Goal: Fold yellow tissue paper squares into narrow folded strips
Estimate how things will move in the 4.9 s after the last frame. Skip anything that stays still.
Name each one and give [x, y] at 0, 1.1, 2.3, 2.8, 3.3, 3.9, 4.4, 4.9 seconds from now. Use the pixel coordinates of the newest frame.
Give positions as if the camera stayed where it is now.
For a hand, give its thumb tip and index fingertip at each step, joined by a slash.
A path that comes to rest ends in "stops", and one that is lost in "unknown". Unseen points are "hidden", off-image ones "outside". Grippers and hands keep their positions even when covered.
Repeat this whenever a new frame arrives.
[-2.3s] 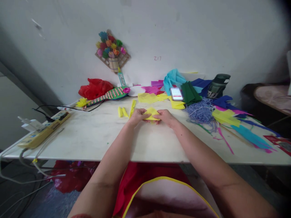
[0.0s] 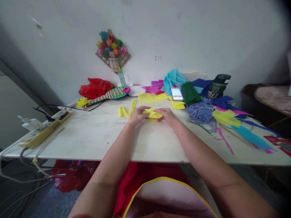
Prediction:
left hand: [151, 113]/[150, 108] [149, 112]/[149, 113] [149, 112]/[152, 111] [150, 113]/[152, 111] [150, 112]/[150, 114] stops
right hand: [157, 109]/[154, 112] [155, 111]/[155, 113] [155, 111]/[156, 114] [155, 111]/[155, 114] [155, 111]/[156, 114] [153, 113]/[154, 117] stops

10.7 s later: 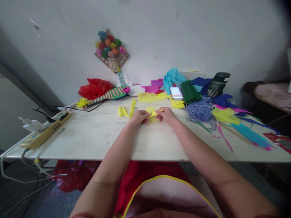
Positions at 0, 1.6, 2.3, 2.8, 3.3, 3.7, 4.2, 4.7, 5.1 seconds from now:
right hand: [154, 111]/[156, 113] [155, 109]/[157, 114] [159, 106]/[160, 111] [153, 111]/[155, 114] [157, 108]/[159, 112] [153, 112]/[155, 115] [156, 109]/[160, 113] [161, 107]/[163, 111] [160, 106]/[162, 111]

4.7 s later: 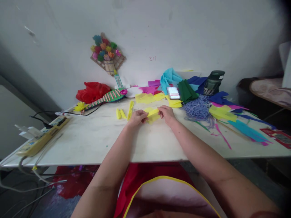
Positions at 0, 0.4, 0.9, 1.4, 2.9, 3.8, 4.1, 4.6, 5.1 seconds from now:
yellow tissue paper piece: [153, 113] [152, 111] [138, 108] [140, 110] hidden [142, 110] stops
yellow tissue paper piece: [151, 118] [151, 118] [149, 115] [159, 107] [152, 116] [153, 123] stops
left hand: [149, 114]/[146, 116] [147, 112]/[144, 115] [135, 109]/[135, 111] [135, 112]/[136, 113] [146, 116]/[146, 107] [148, 117]/[149, 117] stops
right hand: [158, 108]/[160, 111] [158, 107]/[159, 111] [158, 112]/[159, 113] [164, 107]/[164, 107] [157, 111]/[156, 106] [155, 116]/[155, 115] stops

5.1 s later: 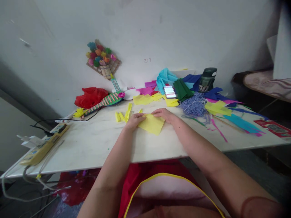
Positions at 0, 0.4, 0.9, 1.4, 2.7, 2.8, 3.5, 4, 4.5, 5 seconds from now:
right hand: [154, 116]/[152, 114] [154, 115]/[152, 114] [155, 116]/[152, 114] [154, 113]/[153, 115] [151, 113]/[152, 115] [151, 114]/[152, 115] [153, 111]/[150, 115] [152, 117]/[149, 115] [152, 114]/[151, 116] [151, 114]/[153, 117]

